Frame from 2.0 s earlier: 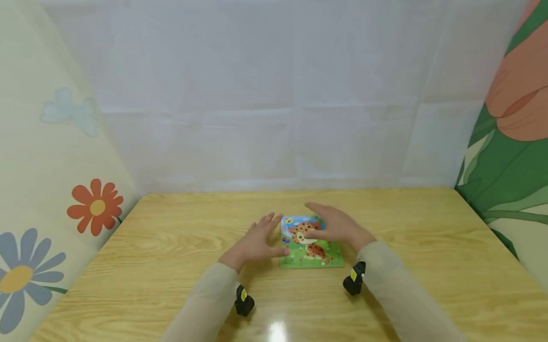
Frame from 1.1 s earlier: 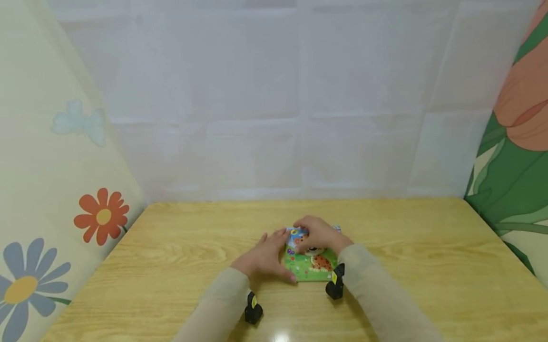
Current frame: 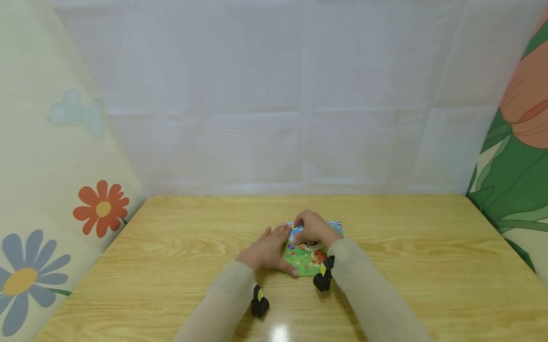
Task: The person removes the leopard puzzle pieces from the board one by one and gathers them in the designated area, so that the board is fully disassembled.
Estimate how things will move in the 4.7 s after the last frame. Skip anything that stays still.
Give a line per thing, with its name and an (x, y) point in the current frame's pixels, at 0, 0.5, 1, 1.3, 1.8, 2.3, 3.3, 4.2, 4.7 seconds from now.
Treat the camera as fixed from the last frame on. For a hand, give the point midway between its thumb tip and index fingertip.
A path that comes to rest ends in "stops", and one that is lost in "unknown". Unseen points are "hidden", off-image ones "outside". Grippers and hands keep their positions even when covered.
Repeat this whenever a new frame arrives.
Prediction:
puzzle piece with bee and leopard ear: (297, 230) (297, 230) (299, 228) (299, 231) (307, 218) (333, 209) (354, 225) stops
right hand: (276, 232) (277, 231) (278, 227) (278, 220) (285, 210) (309, 200) (332, 216) stops

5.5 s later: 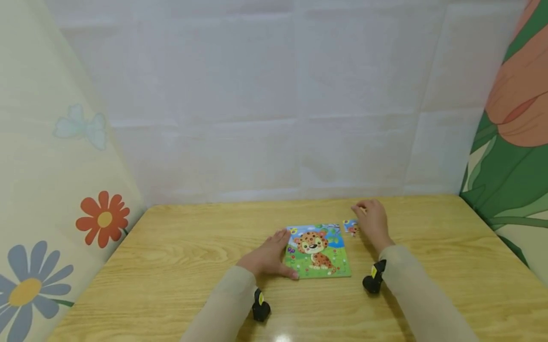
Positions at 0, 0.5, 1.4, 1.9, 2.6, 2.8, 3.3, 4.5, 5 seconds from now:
puzzle piece with leopard forehead: (314, 233) (314, 233) (314, 233) (314, 233) (314, 233) (314, 232) (312, 232) (333, 227) (354, 223)
right hand: (336, 206) (316, 208) (289, 231) (288, 233) (289, 233) (289, 232) (287, 232) (312, 219) (331, 216)

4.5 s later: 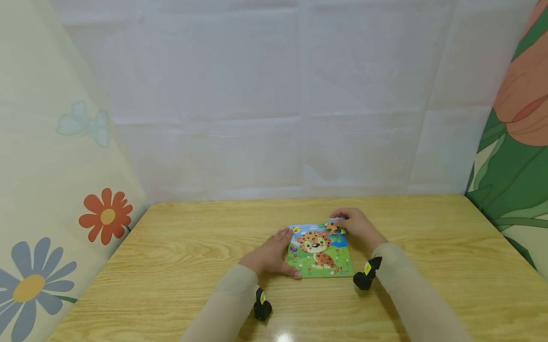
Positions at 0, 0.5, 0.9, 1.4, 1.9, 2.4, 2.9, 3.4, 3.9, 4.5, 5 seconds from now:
puzzle piece with leopard forehead: (336, 226) (357, 223) (365, 224) (370, 225) (369, 226) (370, 225) (372, 226) stops
right hand: (314, 218) (334, 215) (347, 215) (353, 217) (353, 217) (354, 214) (343, 212) (320, 220) (309, 231) stops

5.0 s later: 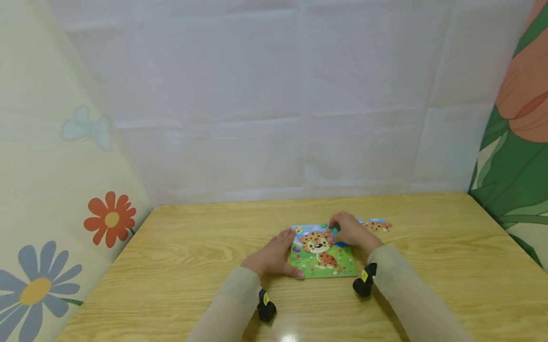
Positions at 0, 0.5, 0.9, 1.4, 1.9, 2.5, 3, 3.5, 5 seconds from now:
blue-green corner puzzle piece: (336, 232) (334, 230) (334, 230) (336, 228) (341, 227) (357, 228) (382, 222) (398, 224) (396, 225)
right hand: (311, 233) (310, 231) (309, 231) (310, 226) (317, 222) (332, 219) (356, 212) (371, 214) (379, 213)

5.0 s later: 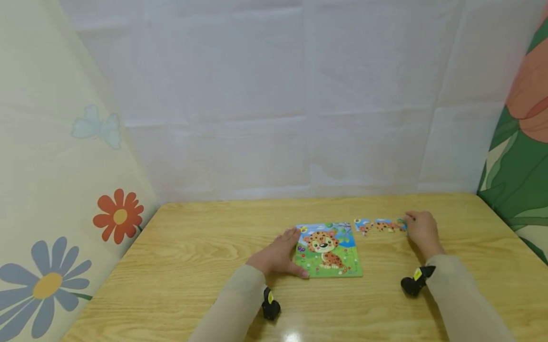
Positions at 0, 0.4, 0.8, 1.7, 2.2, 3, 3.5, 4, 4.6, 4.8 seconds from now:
right hand: (385, 213) (383, 204) (363, 202) (317, 217) (293, 234) (288, 245) stops

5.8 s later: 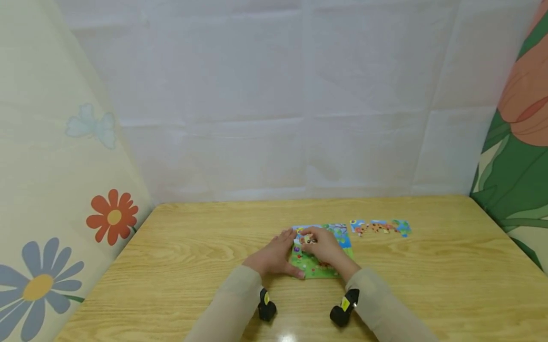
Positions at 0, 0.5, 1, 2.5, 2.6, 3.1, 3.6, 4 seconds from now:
puzzle piece with snail and leopard cheek: (302, 242) (308, 240) (322, 236) (363, 242) stops
right hand: (282, 238) (287, 233) (304, 229) (343, 232) stops

